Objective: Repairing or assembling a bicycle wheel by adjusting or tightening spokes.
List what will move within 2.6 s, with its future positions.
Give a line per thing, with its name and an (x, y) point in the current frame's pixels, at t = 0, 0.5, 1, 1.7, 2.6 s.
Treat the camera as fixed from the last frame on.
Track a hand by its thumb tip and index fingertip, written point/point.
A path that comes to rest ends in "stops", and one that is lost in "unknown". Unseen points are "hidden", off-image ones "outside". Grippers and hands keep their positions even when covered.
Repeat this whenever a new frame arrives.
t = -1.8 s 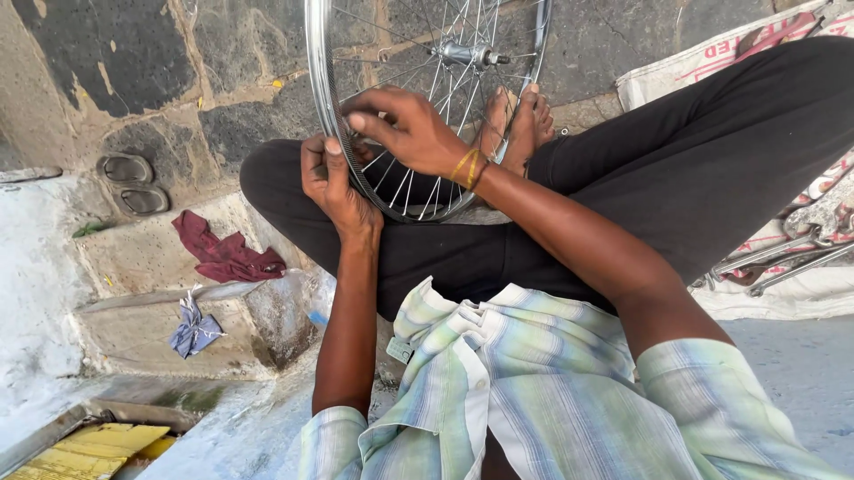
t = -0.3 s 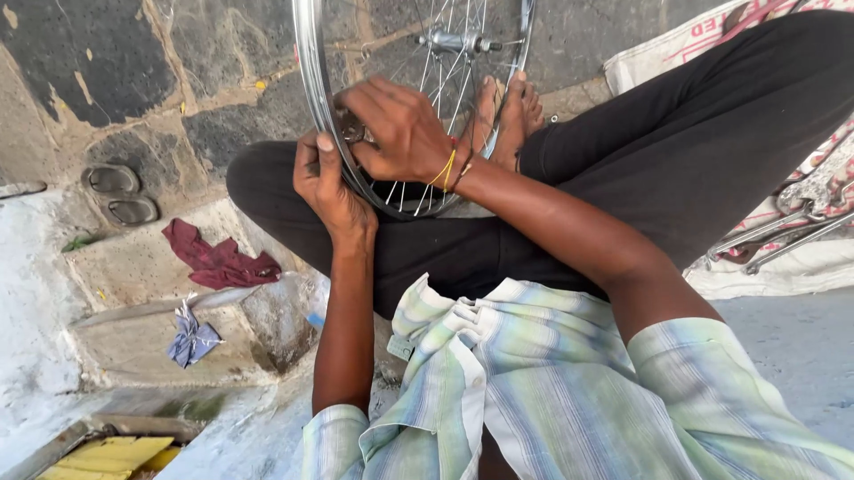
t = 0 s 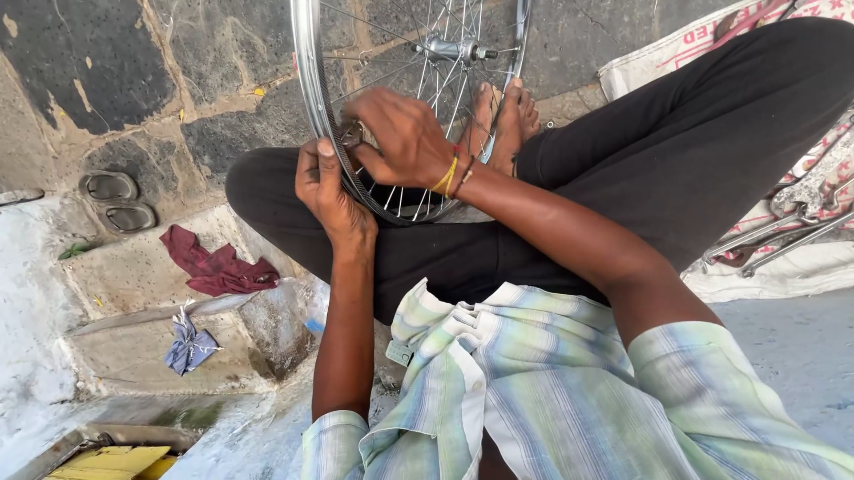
small round metal spoke wrench: (350, 135) (359, 127) (362, 151) (365, 149) (370, 156)
left hand: (323, 145)/(333, 139) (285, 128)/(324, 117) (335, 160)/(350, 168) (332, 158)/(342, 150) (338, 159)/(352, 148)
right hand: (357, 144)/(355, 119) (364, 146)/(362, 130) (370, 162)/(362, 132) (379, 159)/(368, 132) (384, 165)/(373, 130)

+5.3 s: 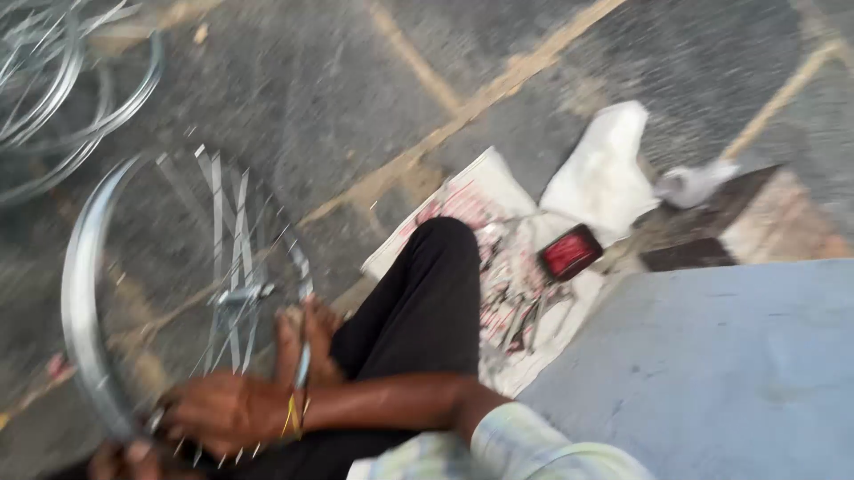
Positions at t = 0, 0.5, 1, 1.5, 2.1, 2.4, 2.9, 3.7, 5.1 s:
silver spoked bicycle wheel: (220, 299) (273, 286) (280, 288) (283, 290) (276, 300) (274, 290) (277, 296) (271, 301) (274, 293)
small round metal spoke wrench: (156, 420) (223, 386) (226, 383) (233, 392) (252, 362) (235, 387) (240, 397) (231, 404) (204, 388)
left hand: (145, 477)/(163, 470) (203, 403)/(209, 388) (206, 406)/(207, 399) (212, 407)/(216, 404) (191, 391)/(210, 407) (214, 411)/(228, 415) (213, 417)/(225, 418) (204, 419)/(216, 416) (172, 409)/(182, 403)
right hand: (185, 434)/(174, 421) (238, 400)/(226, 368) (238, 394)/(236, 376) (238, 408)/(225, 378) (245, 383)/(249, 354) (245, 398)/(231, 379) (252, 416)/(243, 390) (245, 416)/(230, 390) (209, 395)/(198, 380)

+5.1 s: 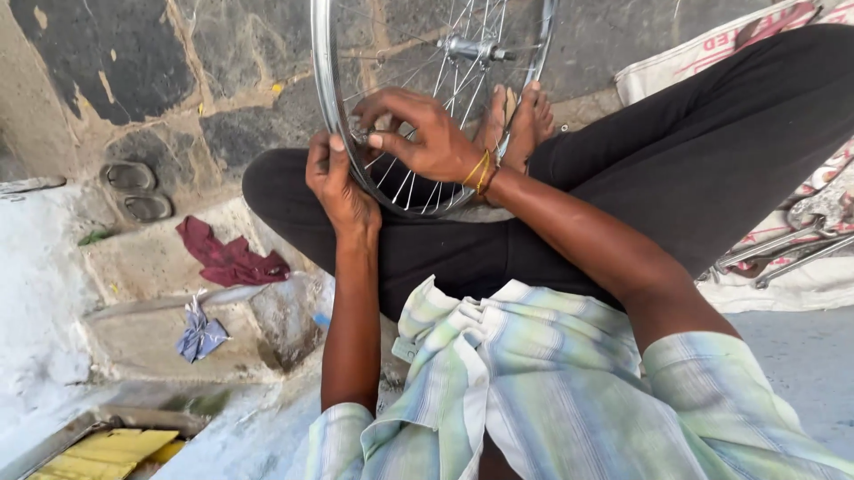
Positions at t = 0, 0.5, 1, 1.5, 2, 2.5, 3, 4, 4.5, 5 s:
silver spoked bicycle wheel: (458, 47) (455, 46) (450, 48) (456, 46) (463, 59) (452, 61) (451, 59) (444, 59) (456, 58) (449, 59)
small round metal spoke wrench: (362, 135) (357, 134) (351, 131) (358, 129) (410, 114) (376, 159) (382, 150) (376, 130) (369, 141) (362, 137)
left hand: (331, 143)/(340, 140) (331, 142)/(345, 131) (327, 144)/(332, 133) (333, 140)/(341, 141) (340, 123)/(362, 136) (348, 158)/(361, 158) (350, 157)/(362, 153) (317, 150)/(341, 148) (340, 147)/(349, 149) (338, 149)/(350, 141)
right hand: (364, 144)/(358, 123) (368, 148)/(355, 108) (366, 144)/(364, 122) (364, 151)/(358, 119) (398, 126)/(398, 98) (387, 170)/(373, 133) (387, 171)/(386, 140) (379, 149)/(380, 127) (374, 150)/(367, 120) (375, 158)/(371, 130)

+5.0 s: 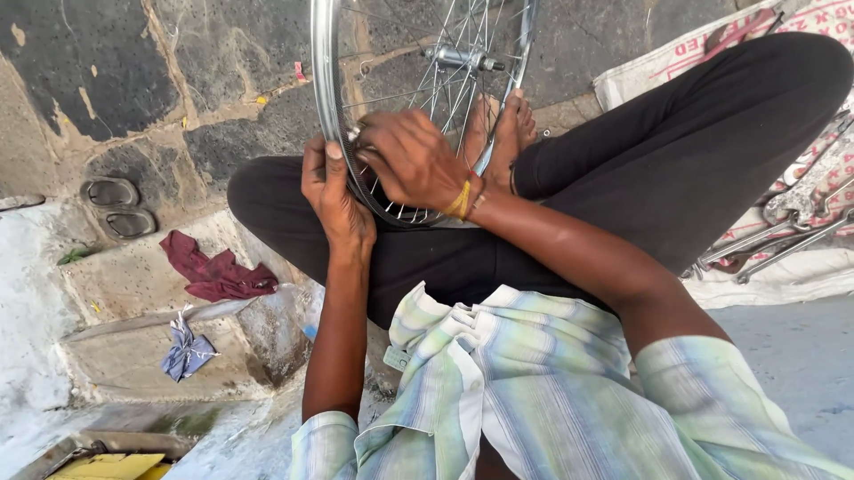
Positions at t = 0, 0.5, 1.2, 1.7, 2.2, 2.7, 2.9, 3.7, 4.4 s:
small round metal spoke wrench: (356, 135) (356, 139) (361, 137) (378, 137) (383, 161) (369, 169) (376, 169) (371, 166) (357, 142)
left hand: (331, 147)/(343, 140) (327, 140)/(342, 130) (335, 143)/(345, 137) (321, 111)/(352, 131) (356, 167)/(371, 179) (342, 171)/(357, 171) (340, 168)/(357, 166) (342, 168)/(355, 168) (320, 139)/(329, 140)
right hand: (369, 157)/(365, 128) (363, 159)/(361, 115) (366, 156)/(357, 110) (375, 162)/(381, 138) (379, 168)/(375, 152) (382, 183)/(371, 151) (384, 185)/(367, 141) (372, 184)/(365, 153) (366, 141)/(355, 105)

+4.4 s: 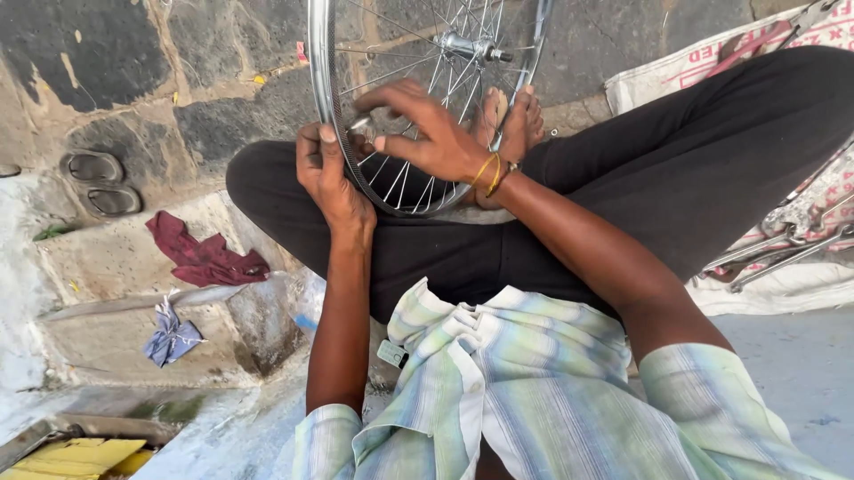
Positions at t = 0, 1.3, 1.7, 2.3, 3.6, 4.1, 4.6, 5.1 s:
small round metal spoke wrench: (360, 128) (360, 125) (360, 122) (398, 112) (366, 133) (370, 131) (371, 133) (386, 112)
left hand: (322, 124)/(330, 125) (335, 132)/(334, 116) (335, 129)/(343, 123) (329, 95)/(352, 118) (332, 130)/(347, 135) (335, 133)/(348, 137) (339, 134)/(351, 134) (340, 128)/(357, 146)
right hand: (370, 127)/(360, 89) (371, 144)/(369, 115) (368, 136)/(366, 105) (390, 132)/(400, 101) (374, 145)/(366, 107) (380, 146)/(376, 127) (377, 155)/(362, 109) (379, 127)/(381, 97)

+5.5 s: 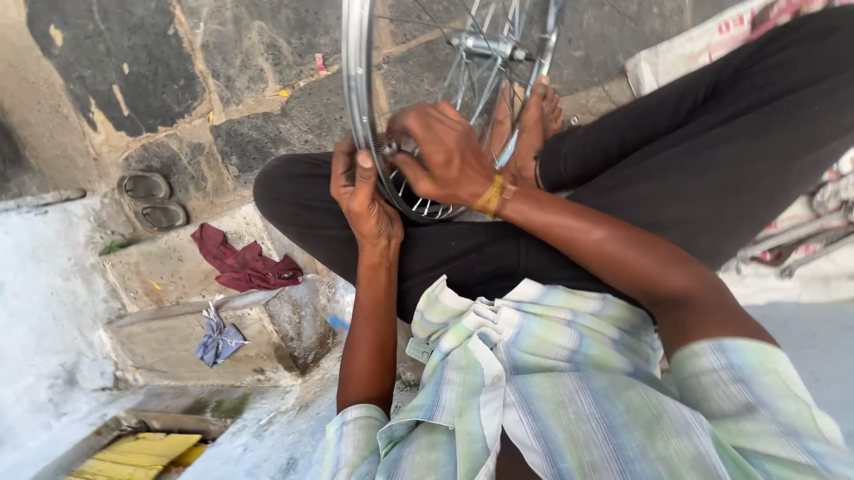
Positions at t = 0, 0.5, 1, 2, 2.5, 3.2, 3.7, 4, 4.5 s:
silver spoked bicycle wheel: (471, 44) (471, 45) (466, 40) (469, 57) (463, 62) (455, 58) (453, 60) (449, 56) (457, 50)
small round metal spoke wrench: (390, 148) (378, 140) (376, 135) (406, 144) (391, 160) (387, 155) (388, 151) (370, 110) (364, 133)
left hand: (361, 153)/(368, 142) (352, 150)/(362, 140) (355, 154)/(363, 147) (364, 153)/(380, 164) (359, 162)/(367, 155) (356, 162)/(367, 166) (334, 148)/(352, 141) (327, 133)/(340, 135) (335, 134)/(345, 135)
right hand: (391, 158)/(385, 130) (391, 170)/(386, 127) (386, 155)/(389, 130) (409, 151)/(407, 122) (387, 179)/(377, 138) (393, 174)/(379, 135) (384, 168)/(384, 147) (375, 136)/(373, 97) (370, 132)/(360, 122)

